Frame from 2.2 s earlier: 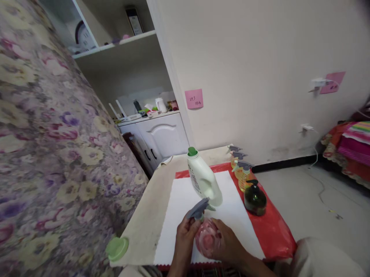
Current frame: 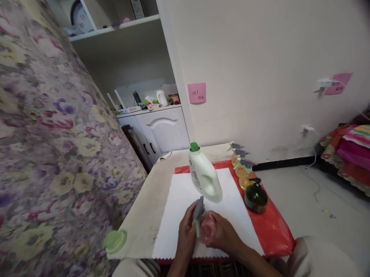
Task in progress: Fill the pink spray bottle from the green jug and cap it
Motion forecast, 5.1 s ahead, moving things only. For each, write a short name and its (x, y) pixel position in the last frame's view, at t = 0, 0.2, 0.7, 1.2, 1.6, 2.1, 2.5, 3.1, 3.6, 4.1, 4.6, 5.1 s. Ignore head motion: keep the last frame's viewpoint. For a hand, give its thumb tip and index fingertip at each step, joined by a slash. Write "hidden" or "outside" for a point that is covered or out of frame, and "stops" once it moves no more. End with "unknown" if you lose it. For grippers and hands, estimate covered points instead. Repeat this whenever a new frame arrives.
right hand: (208, 241)/(205, 219) (207, 243)/(205, 217) (209, 245)/(206, 213) (209, 244)/(206, 213) (209, 245)/(206, 214) (209, 246)/(205, 212) (210, 244)/(205, 211) (209, 243)/(205, 217) (208, 242)/(205, 219) (206, 245)/(205, 215) (208, 246)/(206, 214) (207, 246)/(206, 210)

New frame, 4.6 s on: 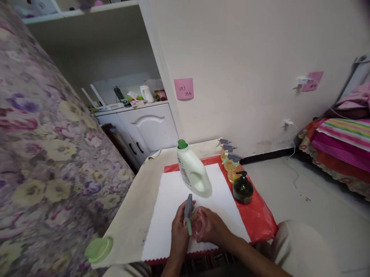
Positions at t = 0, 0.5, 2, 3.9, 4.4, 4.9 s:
pink translucent spray bottle: (197, 223) (198, 224) (253, 217) (250, 217) stops
gray and green trigger spray head: (188, 208) (188, 209) (256, 196) (252, 198) stops
pale green detergent jug: (193, 169) (193, 169) (193, 169) (193, 169) (188, 173) (189, 182)
left hand: (196, 213)/(192, 203) (194, 214)/(192, 203) (188, 222)/(187, 212) unknown
right hand: (198, 244)/(195, 212) (197, 243)/(196, 208) (248, 226)/(257, 200) (206, 192)/(211, 181) (187, 175)/(190, 171) (183, 195)/(187, 191)

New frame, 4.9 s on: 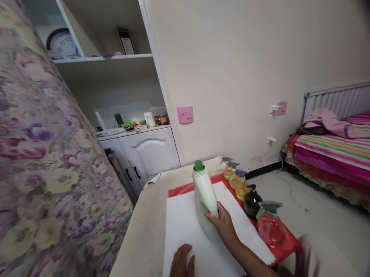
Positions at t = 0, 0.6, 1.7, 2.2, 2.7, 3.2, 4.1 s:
pale green detergent jug: (206, 200) (212, 201) (216, 202) stops
left hand: (193, 256)/(192, 249) (192, 257)/(191, 249) (191, 257)/(190, 248) (191, 256)/(192, 249) (190, 268)/(192, 254) (242, 265)/(236, 243) (261, 233)/(217, 204)
right hand: (206, 212)/(207, 209) (213, 214)/(214, 212) (217, 214)/(216, 209) (218, 225)/(217, 218) (249, 273)/(240, 249) (253, 274)/(243, 244) (276, 235)/(289, 191)

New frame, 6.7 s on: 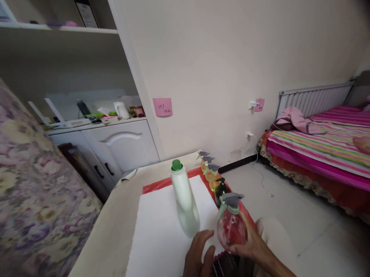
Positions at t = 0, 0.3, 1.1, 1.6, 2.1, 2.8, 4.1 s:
pink translucent spray bottle: (231, 230) outside outside outside outside outside outside
gray and green trigger spray head: (231, 200) (202, 245) (196, 258) (190, 257) (192, 255) (161, 244) (141, 248)
left hand: (208, 245)/(210, 231) (202, 251)/(213, 243) outside/(200, 263) outside/(199, 271) outside/(199, 270) (169, 259)/(171, 245) (149, 261)/(151, 245)
right hand: (233, 248)/(230, 211) outside/(203, 257) outside/(193, 267) outside/(186, 273) outside/(187, 270) outside/(193, 275) outside/(197, 270)

